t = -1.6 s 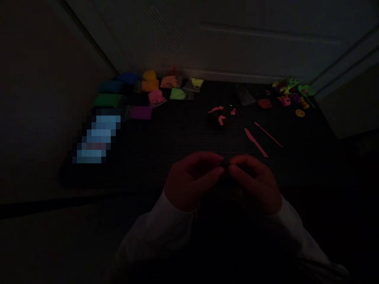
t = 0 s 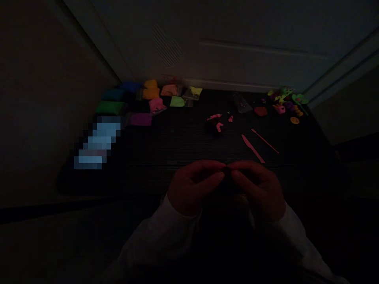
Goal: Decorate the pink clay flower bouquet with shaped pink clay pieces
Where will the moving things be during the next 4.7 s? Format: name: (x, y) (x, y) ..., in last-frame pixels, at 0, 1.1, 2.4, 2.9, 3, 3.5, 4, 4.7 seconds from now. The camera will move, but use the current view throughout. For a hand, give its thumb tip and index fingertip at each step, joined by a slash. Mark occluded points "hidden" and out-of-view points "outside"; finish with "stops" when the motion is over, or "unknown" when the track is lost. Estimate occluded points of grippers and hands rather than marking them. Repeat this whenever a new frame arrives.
left hand: (226, 174)/(223, 167) (226, 173)/(223, 168) (221, 169)/(219, 166) (221, 165)/(217, 164) (219, 164)/(216, 163) (221, 163)/(217, 163) (221, 164)/(217, 163) (222, 173)/(220, 164)
right hand: (232, 175)/(227, 169) (232, 175)/(227, 168) (228, 176)/(224, 170) (227, 177)/(223, 167) (230, 175)/(225, 166) (226, 174)/(224, 169) (228, 176)/(224, 168) (233, 167)/(233, 166)

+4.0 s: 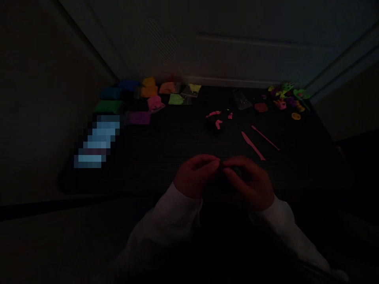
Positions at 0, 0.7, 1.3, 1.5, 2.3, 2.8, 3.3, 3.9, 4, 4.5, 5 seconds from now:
small black clay piece: (221, 165) (225, 166) (221, 168) (222, 167) (223, 169) (222, 168) (220, 166) (220, 168) (220, 168) (215, 170) (213, 170)
left hand: (219, 162)/(216, 160) (220, 170)/(219, 162) (219, 171)/(219, 169) (221, 172)/(219, 165) (220, 172)/(218, 167) (218, 168)/(214, 166) (214, 165)/(211, 163) (214, 167)/(210, 164) (214, 168)/(210, 164) (209, 166)/(204, 160) (210, 164)/(203, 157)
right hand: (226, 173)/(223, 165) (232, 164)/(232, 163) (223, 173)/(222, 169) (224, 172)/(223, 169) (228, 169)/(226, 170) (230, 169)/(228, 161) (226, 166)/(225, 163) (228, 170)/(227, 166) (228, 171)/(228, 167) (226, 175)/(224, 171) (222, 177)/(217, 174)

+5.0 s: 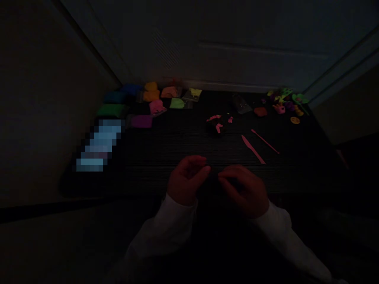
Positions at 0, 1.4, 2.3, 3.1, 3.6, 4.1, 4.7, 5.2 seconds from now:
pink clay flower bouquet with black wrap: (216, 125) (216, 125) (211, 127) (229, 112) (236, 114) (241, 114) (245, 110) (246, 114)
small black clay piece: (213, 174) (217, 132) (200, 126) (200, 122) (210, 133) (206, 139) hidden hidden
left hand: (211, 168)/(203, 161) (214, 132)/(211, 130) (199, 124)/(196, 123) (196, 120)/(194, 116) (210, 134)/(209, 132) (206, 137)/(204, 136) (199, 133)/(199, 131) (140, 133)/(124, 125)
right hand: (223, 181)/(217, 177) (224, 140)/(223, 131) (218, 134)/(219, 131) (228, 122)/(229, 115) (229, 124)/(230, 114) (235, 123)/(236, 111) (235, 123)/(236, 110) (233, 127)/(236, 123)

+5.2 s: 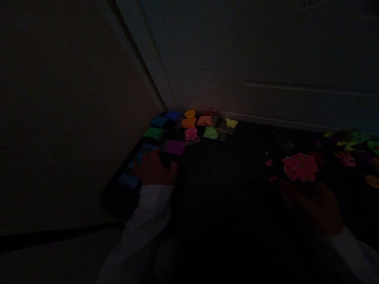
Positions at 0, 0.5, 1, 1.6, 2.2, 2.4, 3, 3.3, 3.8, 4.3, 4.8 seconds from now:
pink clay flower bouquet with black wrap: (300, 170) (299, 170) (284, 158) (270, 166) (269, 167) (270, 168) (269, 165) (267, 164) (268, 164) (284, 169) (267, 161)
left hand: (174, 161)/(163, 151) (180, 153)/(170, 143) (251, 159)/(255, 151) (259, 177)/(262, 170) (262, 179)/(264, 172) (261, 178)/(264, 170) (264, 178)/(267, 171) (267, 178)/(268, 170) (263, 173)/(267, 168) (260, 174)/(261, 169) (262, 173)/(265, 166)
right hand: (279, 182)/(282, 173) (280, 183)/(284, 175) (273, 176)/(272, 166) (267, 184)/(263, 177) (267, 186)/(264, 178) (267, 185)/(266, 179) (274, 181)/(271, 176) (273, 180)/(269, 175) (275, 179)/(267, 174) (287, 181)/(275, 176) (273, 178)/(271, 170)

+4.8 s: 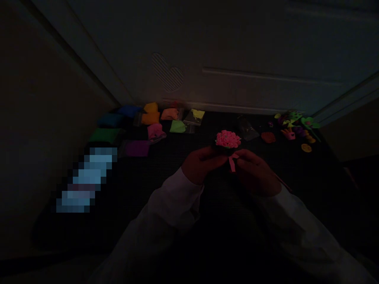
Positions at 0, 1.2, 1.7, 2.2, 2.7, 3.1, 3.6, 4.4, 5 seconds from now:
left hand: (227, 158)/(229, 151) (224, 154)/(224, 145) (230, 161)/(227, 152) (229, 160)/(228, 150) (229, 159)/(228, 149) (226, 162)/(223, 150) (227, 168)/(223, 151) (229, 168)/(226, 152) (230, 166)/(226, 150)
right hand: (237, 161)/(235, 154) (294, 167)/(292, 164) (260, 179)/(259, 179) (259, 173)/(254, 170) (250, 167)/(246, 165) (242, 173)/(238, 170) (240, 169)/(235, 170) (240, 168)/(234, 176) (241, 168)/(235, 173)

